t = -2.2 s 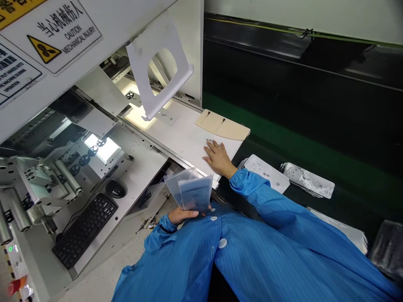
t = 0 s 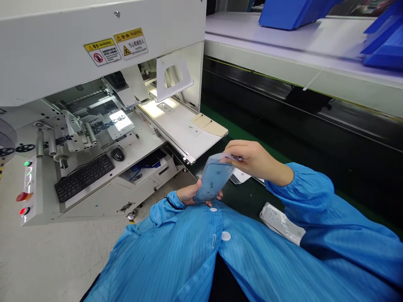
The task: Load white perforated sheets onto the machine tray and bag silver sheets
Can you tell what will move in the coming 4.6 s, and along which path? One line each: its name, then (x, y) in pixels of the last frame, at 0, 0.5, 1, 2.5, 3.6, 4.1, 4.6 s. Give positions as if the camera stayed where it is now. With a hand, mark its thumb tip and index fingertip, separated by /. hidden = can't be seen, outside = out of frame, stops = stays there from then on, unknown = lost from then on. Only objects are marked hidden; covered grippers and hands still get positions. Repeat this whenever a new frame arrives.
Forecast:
first stack of bluish-silver sheets: (213, 180) (211, 181) (214, 179) (220, 174) (217, 182) (217, 177) (219, 178)
bunch of clear plastic bags: hidden hidden hidden hidden hidden (223, 160) (255, 118)
left hand: (198, 179)/(222, 187) (196, 181)/(222, 189) (202, 195)/(223, 192) (206, 189)/(226, 195) (201, 183)/(229, 188) (202, 198)/(228, 195) (210, 185)/(227, 197)
right hand: (222, 162)/(221, 159) (217, 164)/(217, 167) (228, 156)/(223, 162) (233, 151)/(233, 158) (216, 155)/(218, 160) (216, 142)/(227, 146) (250, 83)/(250, 84)

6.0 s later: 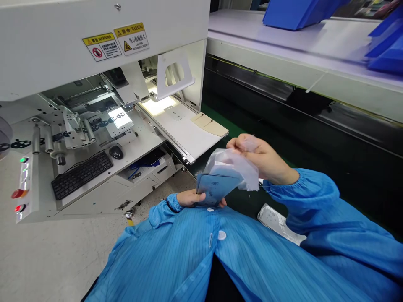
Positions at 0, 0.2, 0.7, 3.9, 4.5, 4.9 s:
first stack of bluish-silver sheets: (217, 185) (216, 185) (211, 185) hidden (193, 173) (183, 161)
bunch of clear plastic bags: (242, 168) (280, 158) (242, 188) outside hidden hidden
right hand: (231, 154)/(241, 151) (267, 129)/(263, 125) (226, 166)/(228, 170) (285, 276)/(289, 276) (235, 176)/(232, 171) (234, 175)/(232, 173)

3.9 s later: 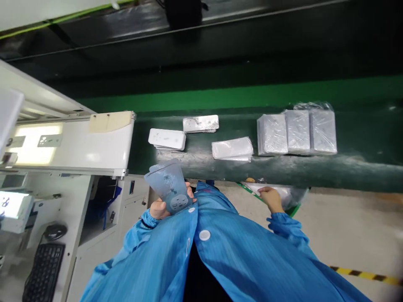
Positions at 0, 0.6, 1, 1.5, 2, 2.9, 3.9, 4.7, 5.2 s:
first stack of bluish-silver sheets: hidden (108, 194) (92, 191) (85, 191) (78, 192) (80, 186) (141, 164) (199, 123) (198, 123)
white perforated sheet: (167, 138) (168, 135) (167, 134) (113, 142) (106, 143) (85, 139) stops
right hand: (251, 179)/(254, 176) (173, 145)/(169, 141) (171, 145)/(171, 144) (120, 142)/(121, 141) (104, 153)/(104, 149) (79, 156)/(79, 151) (145, 170)/(141, 176) (198, 130)/(195, 120) (190, 131)/(185, 124)

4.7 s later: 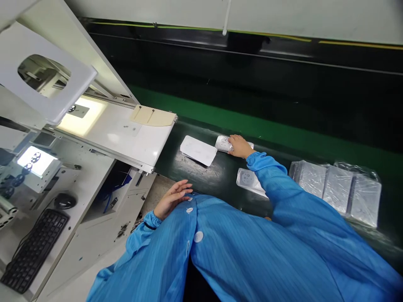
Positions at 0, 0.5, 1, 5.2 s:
left hand: (185, 192)/(187, 181) (181, 191)/(184, 181) (175, 192)/(178, 181) unknown
right hand: (228, 152)/(228, 141) (220, 150)/(216, 141) (222, 149)/(217, 133) (249, 176)/(255, 171)

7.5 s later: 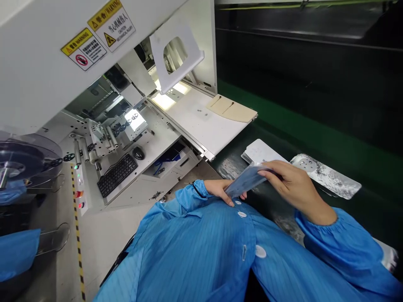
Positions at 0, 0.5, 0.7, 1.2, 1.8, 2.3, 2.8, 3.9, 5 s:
white perforated sheet: (264, 154) (264, 154) (264, 154) (264, 156) (264, 156) (249, 145) (230, 134) (222, 127) (219, 127)
second stack of bagged silver sheets: (247, 180) (243, 184) (244, 190) (231, 184) (226, 185) (217, 176) (202, 164) (196, 159) (196, 160)
left hand: (233, 209)/(245, 198) (225, 207)/(244, 195) (227, 210)/(245, 200) (221, 211)/(242, 196) (215, 209)/(237, 194) (208, 196)/(228, 185) (194, 182)/(212, 171) (188, 174)/(206, 166) (188, 176)/(207, 167)
right hand: (261, 172)/(256, 163) (265, 179)/(263, 183) (262, 183)/(267, 194) (255, 160)/(258, 152) (267, 163)/(266, 160) (254, 146)/(253, 144) (234, 134)/(232, 131) (220, 135)/(216, 130) (208, 136)/(214, 129)

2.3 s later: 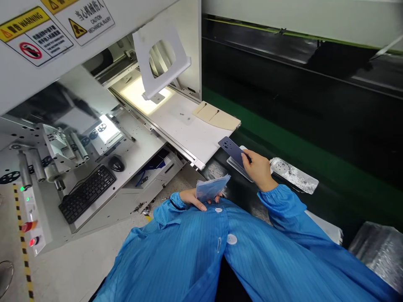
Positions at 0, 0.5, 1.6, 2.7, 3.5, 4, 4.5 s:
white perforated sheet: (235, 152) (217, 141) (208, 134) (207, 134) (203, 131) stops
second stack of bagged silver sheets: (212, 188) (195, 176) (187, 170) (188, 171) (206, 172) (227, 198) (232, 212)
left hand: (205, 212)/(222, 196) (188, 196)/(205, 182) (181, 188)/(198, 177) (181, 191)/(199, 178) (196, 191)/(213, 183) (208, 198)/(242, 198) (209, 227)/(250, 210)
right hand: (242, 154)/(240, 152) (222, 142)/(221, 139) (208, 143)/(203, 136) (196, 144)/(201, 136) (211, 163)/(215, 168) (247, 182)/(241, 185) (259, 202)/(251, 201)

